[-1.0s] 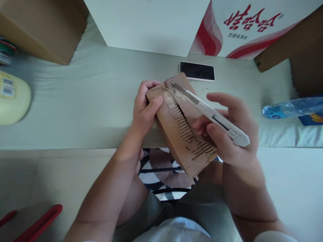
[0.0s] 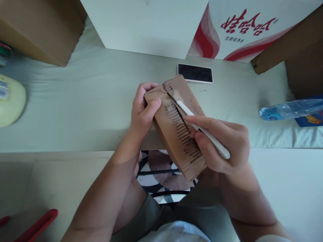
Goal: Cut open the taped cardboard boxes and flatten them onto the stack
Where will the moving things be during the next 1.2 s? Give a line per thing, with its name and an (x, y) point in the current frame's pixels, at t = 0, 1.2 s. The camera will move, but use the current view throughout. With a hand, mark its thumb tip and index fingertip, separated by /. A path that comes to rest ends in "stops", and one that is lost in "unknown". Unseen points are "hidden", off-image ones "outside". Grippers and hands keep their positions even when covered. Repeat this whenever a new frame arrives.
white utility knife: (201, 128) (208, 133)
right hand: (197, 134)/(182, 124) (203, 138)/(186, 132)

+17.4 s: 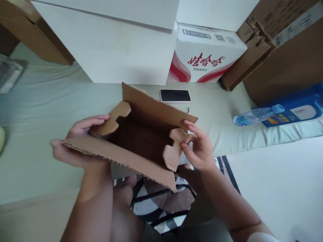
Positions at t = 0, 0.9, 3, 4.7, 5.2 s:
small brown cardboard box: (139, 138) (156, 139) (149, 143) (168, 152) (169, 152)
white utility knife: (188, 111) (188, 111) (188, 111) (215, 150) (192, 150)
left hand: (34, 132)/(102, 126) (125, 122)/(127, 122) (119, 120)/(119, 111) (144, 132)/(141, 122) (148, 136)/(143, 120)
right hand: (182, 144)/(185, 131) (189, 150)/(183, 142) (180, 158)/(168, 145) (223, 158)/(217, 159) (187, 156)/(180, 147)

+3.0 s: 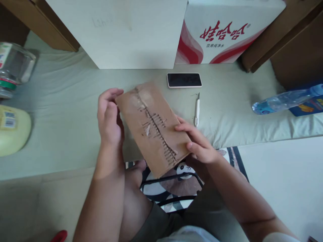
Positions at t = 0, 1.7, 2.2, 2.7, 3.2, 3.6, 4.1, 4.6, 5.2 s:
small brown cardboard box: (153, 128) (173, 137) (174, 138) (173, 139) (172, 139) (172, 139) (175, 137) (174, 137) (166, 134)
white utility knife: (197, 111) (225, 131) (190, 135) (177, 138) (179, 139) (181, 139) (195, 140) (207, 145) (222, 113)
left hand: (121, 102)/(122, 95) (148, 115)/(144, 105) (152, 120)/(146, 104) (151, 120)/(148, 106) (150, 120)/(148, 106) (150, 120)/(148, 107) (150, 120)/(146, 106) (152, 120)/(146, 106) (119, 104)/(131, 104)
right hand: (186, 144)/(173, 130) (238, 140)/(229, 143) (193, 138)/(186, 130) (181, 139)/(173, 127) (179, 140)/(170, 129) (181, 140)/(172, 129) (192, 137)/(180, 129) (204, 137)/(186, 136) (209, 114)/(216, 107)

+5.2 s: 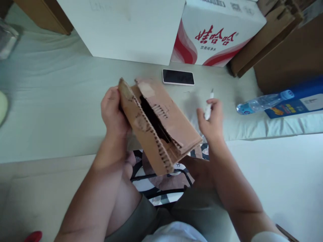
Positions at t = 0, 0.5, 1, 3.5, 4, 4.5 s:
small brown cardboard box: (157, 126) (146, 121) (132, 116) (150, 108) (166, 136) (153, 87)
white utility knife: (209, 108) (197, 113) (197, 113) (197, 113) (197, 113) hidden
right hand: (198, 110)/(205, 103) (175, 129)/(172, 130) (174, 131)/(167, 133) (208, 116)/(202, 127) (211, 118)/(197, 123) (230, 108)/(208, 109)

